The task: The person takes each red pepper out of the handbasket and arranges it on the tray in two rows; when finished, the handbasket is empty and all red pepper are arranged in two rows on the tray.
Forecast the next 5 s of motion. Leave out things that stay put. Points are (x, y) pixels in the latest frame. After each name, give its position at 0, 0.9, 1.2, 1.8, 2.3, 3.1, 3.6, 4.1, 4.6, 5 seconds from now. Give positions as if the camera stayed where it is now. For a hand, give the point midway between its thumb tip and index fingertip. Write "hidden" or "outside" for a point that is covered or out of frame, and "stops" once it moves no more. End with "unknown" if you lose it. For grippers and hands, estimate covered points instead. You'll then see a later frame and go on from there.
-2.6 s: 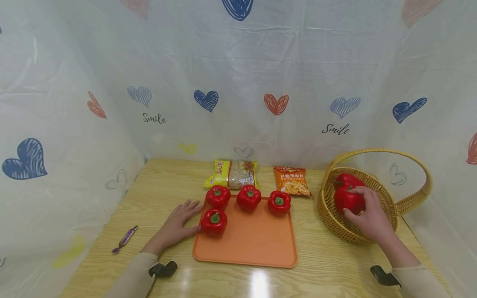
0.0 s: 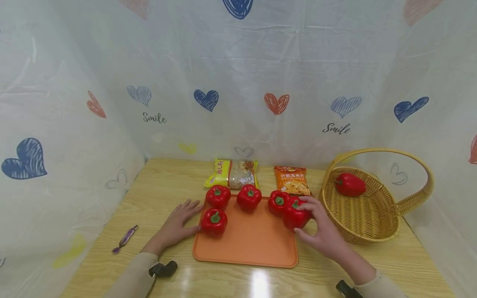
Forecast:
red bell pepper: (297, 214) (268, 218) (262, 219) (253, 222) (254, 222) (247, 222) stops
right hand: (295, 222) (267, 228) (260, 229) (253, 233) (252, 233) (245, 233) (245, 234) (246, 234) (250, 235) (260, 232)

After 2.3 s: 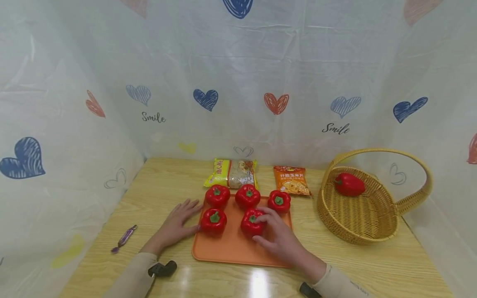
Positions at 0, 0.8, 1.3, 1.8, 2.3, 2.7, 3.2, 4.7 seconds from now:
right hand: (251, 233) (245, 233) (244, 234) (245, 234) (250, 235) (260, 232) (273, 229) (333, 201)

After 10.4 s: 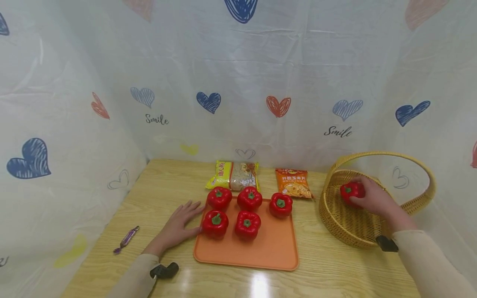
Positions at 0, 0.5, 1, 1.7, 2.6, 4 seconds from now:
red bell pepper: (353, 193) (355, 195) (356, 199) (354, 203) (349, 206) (326, 214)
right hand: (351, 191) (354, 193) (356, 198) (355, 202) (353, 207) (330, 216)

